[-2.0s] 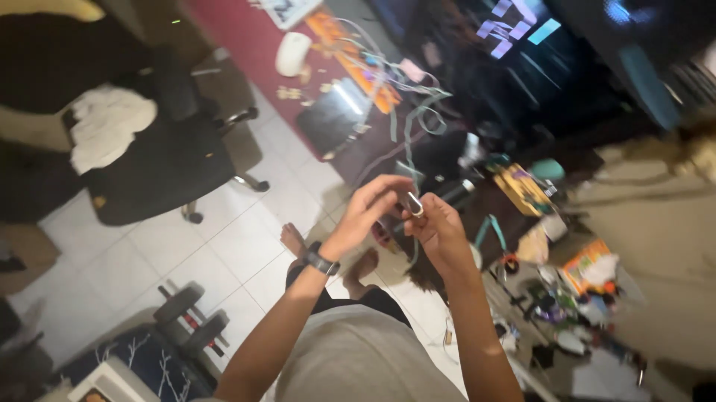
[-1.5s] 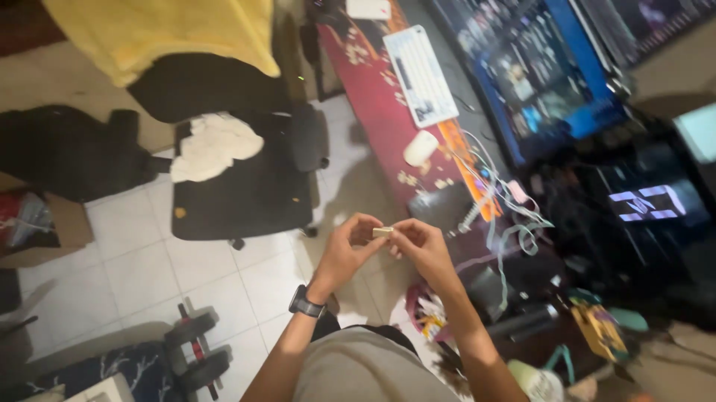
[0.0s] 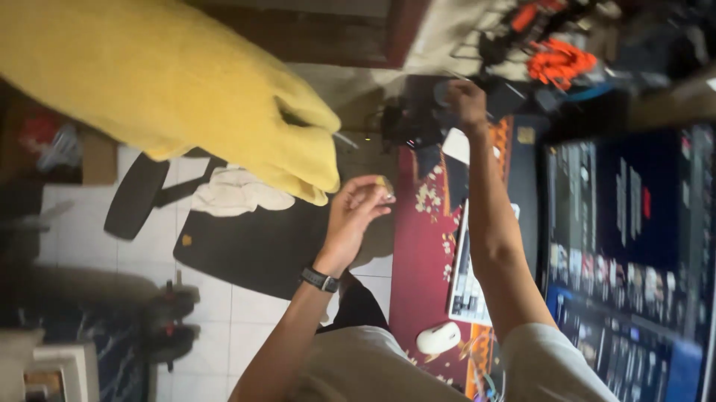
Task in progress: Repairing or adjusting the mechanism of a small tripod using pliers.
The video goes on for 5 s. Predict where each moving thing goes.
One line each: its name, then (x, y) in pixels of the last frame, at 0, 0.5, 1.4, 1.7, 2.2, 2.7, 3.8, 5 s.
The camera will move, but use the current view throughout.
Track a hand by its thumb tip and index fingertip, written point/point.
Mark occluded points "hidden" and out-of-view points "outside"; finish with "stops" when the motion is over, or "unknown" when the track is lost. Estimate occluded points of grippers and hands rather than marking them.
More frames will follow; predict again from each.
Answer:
small black and silver device: (387, 194) (386, 185) (337, 211) (311, 204) (325, 211) (318, 210) (361, 217) (380, 241)
thin cable with gold plug: hidden hidden hidden hidden (360, 240) (331, 232) (339, 232) (348, 246)
left hand: (378, 190)/(378, 179) (376, 188)/(382, 166) (323, 214)/(345, 188) (293, 210)/(318, 183) (304, 218)/(334, 186) (298, 219)/(332, 192) (328, 241)/(335, 204) (342, 254)/(345, 239)
right hand: (453, 86)/(451, 83) (462, 72)/(456, 67) (422, 97)/(423, 84) (434, 220)/(415, 226) (363, 252)/(367, 242) (335, 239)/(334, 256) (342, 246)/(335, 249) (384, 251)/(389, 236)

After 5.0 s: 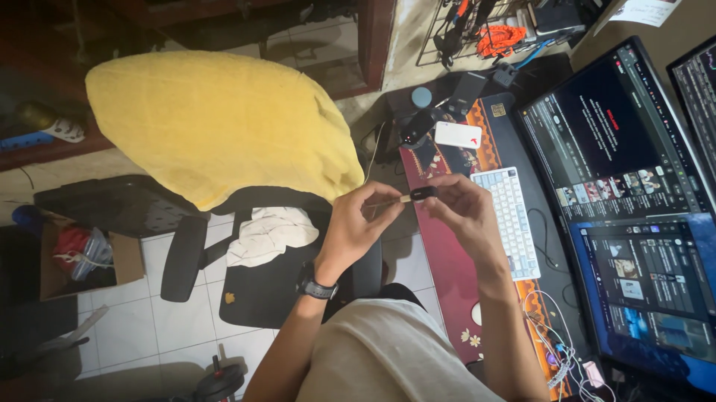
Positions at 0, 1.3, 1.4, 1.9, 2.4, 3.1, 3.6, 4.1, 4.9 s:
small black and silver device: (423, 193) (543, 166) (537, 185) (519, 318) outside (534, 396) (546, 395) (558, 399) (509, 387)
left hand: (399, 206)/(397, 197) (444, 122)/(440, 111) (446, 77)/(436, 74) (404, 119)/(400, 66) outside/(437, 401) (531, 401)/(532, 383) (545, 401)/(543, 383) (558, 401)/(556, 387) (510, 400)/(505, 371)
right hand: (428, 198)/(428, 188) (538, 173)/(541, 160) (531, 192)/(533, 180) (513, 322)/(519, 310) outside (575, 370)/(575, 361) (565, 363)/(566, 350) outside (546, 266)/(547, 261)

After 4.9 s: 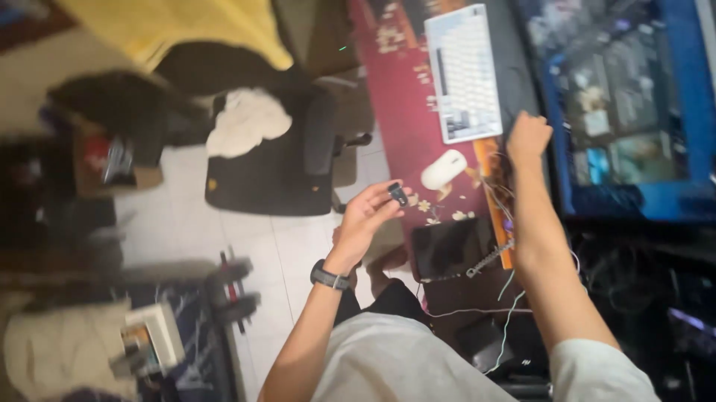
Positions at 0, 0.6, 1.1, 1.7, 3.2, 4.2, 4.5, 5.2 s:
small black and silver device: (397, 193) (404, 182) (389, 186) (410, 192) (383, 163) (360, 165) (430, 165) (516, 166)
black charging cable: (511, 93) (511, 93) (512, 111) (512, 125) (382, 195) (363, 189) (452, 223) (489, 188)
left hand: (393, 202)/(398, 180) (395, 185)/(412, 173) (379, 189)/(393, 178) (402, 196)/(414, 184) (375, 171)/(395, 145) (343, 168)/(366, 139) (353, 174)/(370, 162) (374, 199)/(381, 197)
right hand: (519, 129)/(521, 123) (521, 125)/(513, 119) (517, 134)/(506, 132) (509, 144)/(518, 135) (395, 200)/(396, 198) (375, 196)/(373, 192) (496, 223)/(501, 222) (520, 183)/(519, 181)

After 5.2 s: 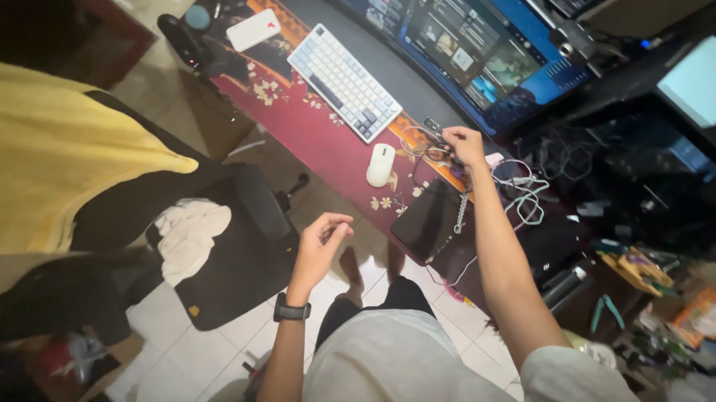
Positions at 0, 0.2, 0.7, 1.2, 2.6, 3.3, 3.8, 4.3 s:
small black and silver device: (432, 124) (422, 119) (416, 114) (405, 122) (432, 120) (472, 142) hidden hidden
left hand: (344, 226)/(349, 221) (353, 228)/(357, 223) (366, 226)/(370, 220) (374, 211)/(374, 204) (400, 203)/(382, 170) (401, 204)/(398, 183) (401, 209)/(399, 190) (409, 206)/(411, 190)
right hand: (444, 135)/(442, 134) (433, 128)/(432, 127) (427, 121)/(426, 119) (425, 125)/(422, 124) (438, 134)/(435, 130) (481, 152)/(482, 154) (495, 160)/(495, 162) (495, 157)/(496, 162)

